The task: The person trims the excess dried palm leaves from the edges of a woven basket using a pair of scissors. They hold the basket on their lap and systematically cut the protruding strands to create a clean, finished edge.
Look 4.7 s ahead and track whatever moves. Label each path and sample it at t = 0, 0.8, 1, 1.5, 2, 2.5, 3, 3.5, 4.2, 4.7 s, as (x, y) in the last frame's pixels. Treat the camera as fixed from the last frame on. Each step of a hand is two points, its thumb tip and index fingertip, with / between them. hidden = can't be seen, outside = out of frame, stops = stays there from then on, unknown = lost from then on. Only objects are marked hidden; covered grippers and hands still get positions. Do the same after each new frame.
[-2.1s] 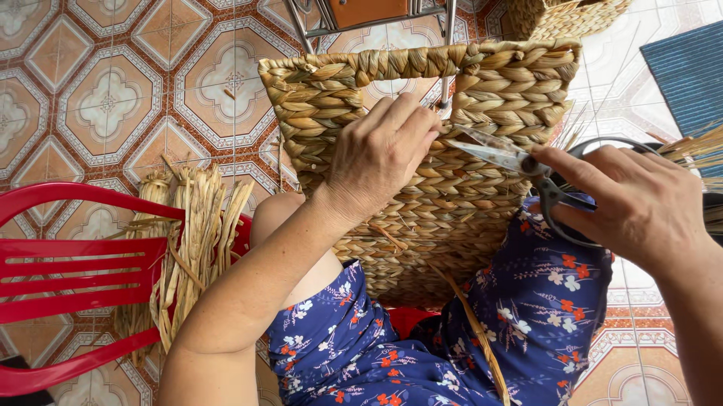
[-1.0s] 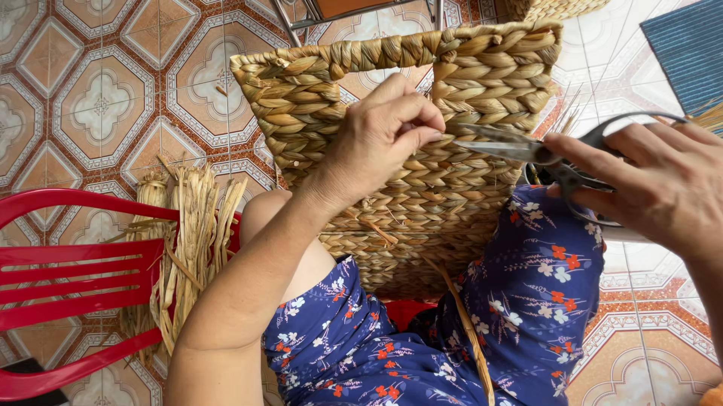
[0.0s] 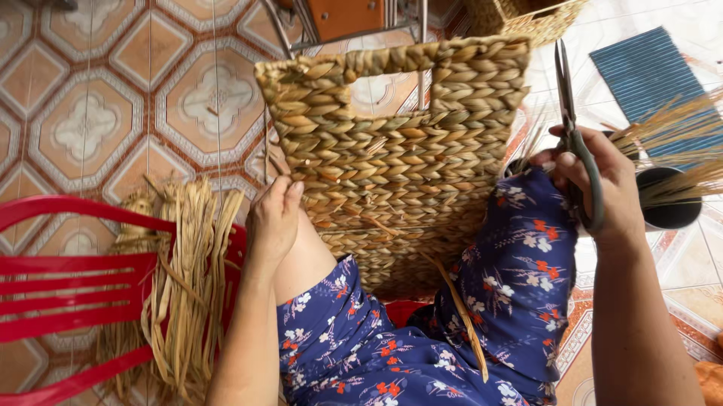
metal scissors with dark handles: (571, 133) (542, 173) (542, 170) (533, 168) (528, 163) (526, 174) (535, 167) (529, 162) (533, 163) (570, 166)
left hand: (300, 185)/(292, 190) (499, 100)/(493, 73) (502, 90)/(497, 84) (501, 92)/(495, 83) (503, 93)/(496, 87) (507, 87)/(494, 80) (500, 83)/(491, 83) (501, 89)/(493, 86) (519, 71)/(505, 74) (499, 93)/(489, 81)
right hand: (559, 156)/(555, 134) (539, 207)/(540, 175) (539, 205)/(537, 172) (524, 204)/(533, 174) (517, 197)/(530, 164) (512, 207)/(537, 172) (514, 203)/(539, 169) (512, 197)/(535, 160) (518, 196)/(541, 160) (547, 181)/(549, 168)

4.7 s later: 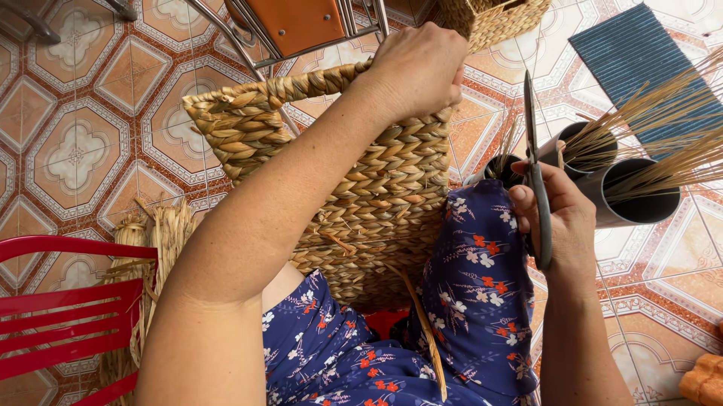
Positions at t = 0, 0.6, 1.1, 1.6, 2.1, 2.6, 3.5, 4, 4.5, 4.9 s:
woven palm leaf basket: (352, 178) (360, 176) (380, 166) (386, 284) (394, 254) (395, 243) (403, 246) (398, 248) stops
metal scissors with dark handles: (534, 167) (491, 148) (604, 185) (530, 346) (580, 319) (521, 285) (517, 279) (517, 221) (493, 199) (533, 222)
left hand: (459, 96)/(447, 85) (267, 189)/(265, 188) (183, 110)/(197, 122) unknown
right hand: (510, 185)/(516, 169) (478, 177)/(487, 143) (591, 160)/(623, 132) (496, 346)/(504, 335) (550, 325)/(566, 304) (518, 315)/(530, 277) (514, 314)/(525, 269) (519, 259)/(527, 218) (495, 238)/(502, 196) (521, 253)/(539, 216)

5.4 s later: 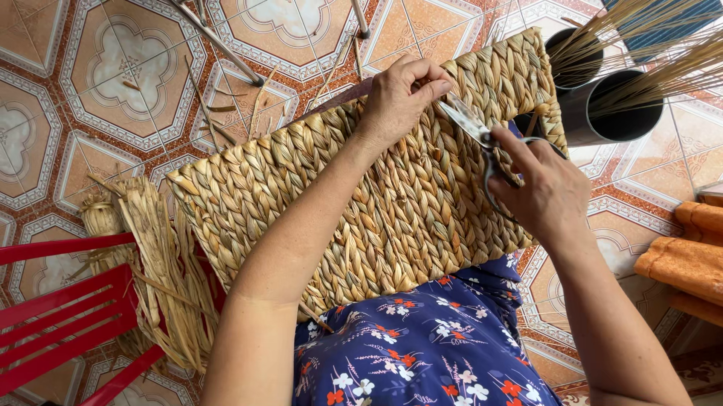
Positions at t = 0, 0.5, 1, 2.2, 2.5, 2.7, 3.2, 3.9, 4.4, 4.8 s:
woven palm leaf basket: (373, 186) (372, 188) (383, 175) (393, 173) (399, 174) (402, 174) (404, 177) (390, 180) stops
metal scissors with dark handles: (487, 139) (506, 155) (494, 198) (557, 242) (531, 241) (524, 235) (538, 222) (465, 187) (460, 184) (503, 194)
left hand: (446, 85)/(442, 88) (416, 101)/(421, 100) (445, 145)/(442, 141) (499, 206)/(501, 195) (501, 200)/(492, 191) (509, 196)/(500, 190) (400, 137)/(405, 129) (420, 148)/(414, 148) (432, 144)/(422, 144) (355, 70)/(352, 62)
right hand: (494, 181)/(499, 134) (505, 196)/(514, 147) (503, 238)/(504, 190) (543, 271)/(571, 235) (532, 276)/(544, 235) (526, 273)/(533, 231) (521, 258)/(549, 215) (478, 233)/(474, 182) (468, 227)/(468, 178) (490, 225)/(499, 175)

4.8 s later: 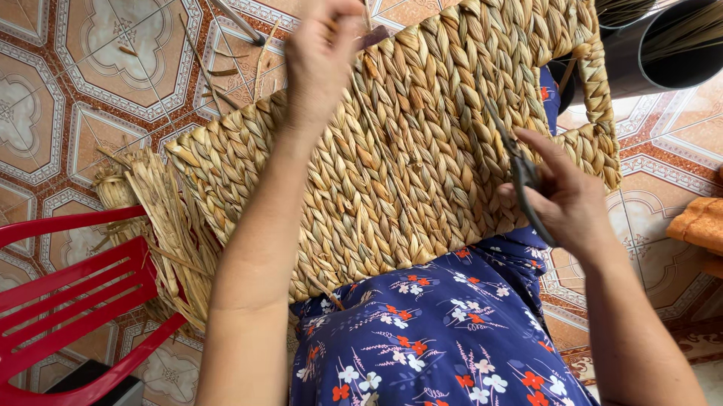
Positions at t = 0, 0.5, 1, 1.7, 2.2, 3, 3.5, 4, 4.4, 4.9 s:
woven palm leaf basket: (398, 147) (393, 142) (390, 142) (393, 140) (394, 139) (387, 144) (383, 145) (389, 146) stops
metal scissors with dark handles: (517, 160) (488, 140) (470, 125) (485, 124) (453, 120) (466, 146) (454, 147) (450, 123) (416, 99) (417, 98)
left hand: (353, 25)/(349, 16) (403, 82)/(404, 54) (423, 86)/(415, 83) (412, 84)/(407, 81) (413, 73)/(409, 73) (397, 106)/(397, 104) (340, 81)/(351, 80) (372, 76)/(368, 64) (359, 59)/(358, 51) (370, 55)/(367, 55)
right hand: (502, 195)/(514, 139) (489, 186)/(489, 128) (488, 176)/(475, 119) (498, 173)/(491, 122) (468, 167)/(457, 114) (482, 191)/(470, 142) (468, 182)/(458, 134) (464, 166)/(457, 115) (438, 150)/(428, 95) (435, 149)/(427, 92)

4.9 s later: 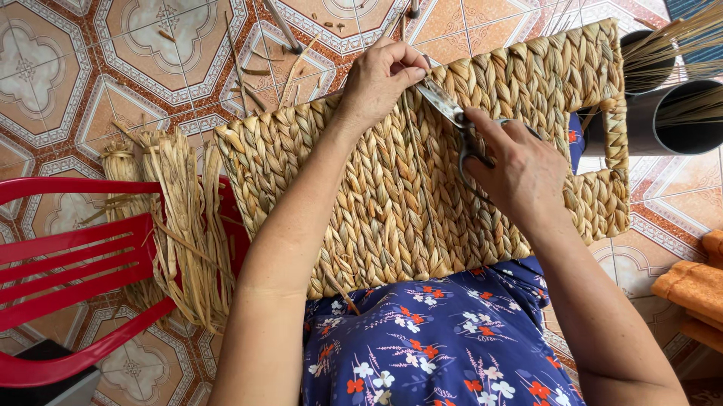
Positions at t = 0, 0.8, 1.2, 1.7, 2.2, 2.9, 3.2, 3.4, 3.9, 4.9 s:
woven palm leaf basket: (427, 160) (428, 163) (429, 164) (429, 156) (430, 152) (431, 148) (429, 151) (430, 151) (437, 154) (446, 162)
metal scissors with dark handles: (461, 118) (544, 154) (543, 154) (506, 183) (469, 161) (531, 202) (499, 215) (489, 212) (570, 223) (537, 261)
left hand: (422, 74)/(418, 73) (426, 78)/(403, 95) (431, 75)/(424, 80) (435, 160)/(441, 148) (437, 125)/(428, 126) (446, 169)/(453, 162) (450, 176)/(444, 172) (450, 182)/(443, 175) (409, 92)/(417, 79) (472, 149)/(472, 152)
right hand: (469, 167)/(473, 114) (529, 182)/(558, 143) (519, 184)/(553, 149) (509, 221)/(518, 173) (481, 206)/(477, 153) (531, 245)/(538, 194) (509, 257)/(505, 207) (502, 253)/(498, 204) (551, 258)/(579, 216) (540, 295)/(547, 255)

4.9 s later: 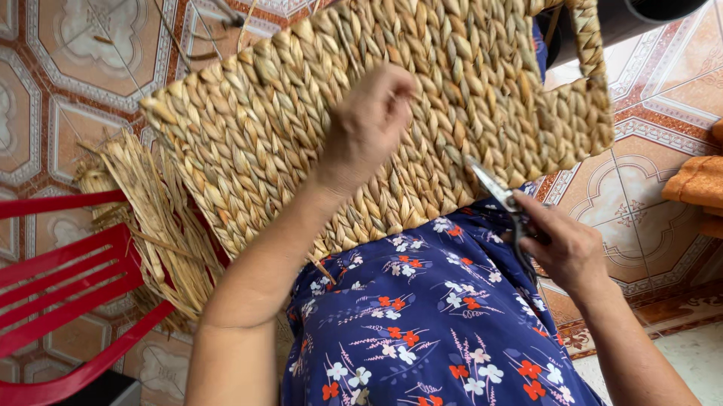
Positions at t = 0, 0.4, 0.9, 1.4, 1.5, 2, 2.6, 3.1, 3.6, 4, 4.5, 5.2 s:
woven palm leaf basket: (382, 113) (381, 113) (391, 113) (380, 129) (383, 127) (385, 122) (383, 119) (382, 122) (376, 123) (372, 130) (391, 128) (391, 133)
metal scissors with dark handles: (511, 203) (499, 220) (492, 219) (505, 214) (507, 210) (466, 176) (437, 166) (439, 161) (426, 159) (422, 160) (546, 124) (366, 106)
left hand: (407, 93)/(407, 95) (430, 179)/(435, 181) (442, 198)/(438, 194) (261, 119)/(264, 111) (301, 136)/(305, 131) (343, 144)/(342, 138) (352, 139)/(350, 131) (350, 106)/(345, 112) (366, 123)/(354, 122) (310, 90)/(307, 90) (193, 158)/(159, 141) (273, 57)/(270, 62)
right hand: (520, 239)/(518, 194) (524, 255)/(508, 210) (520, 257)/(502, 212) (522, 248)/(512, 206) (525, 247)/(514, 203) (485, 215)/(468, 167) (461, 204)/(439, 156) (462, 201)/(443, 151) (450, 200)/(430, 150) (449, 198)/(432, 152) (535, 167)/(559, 123) (397, 147)/(371, 99)

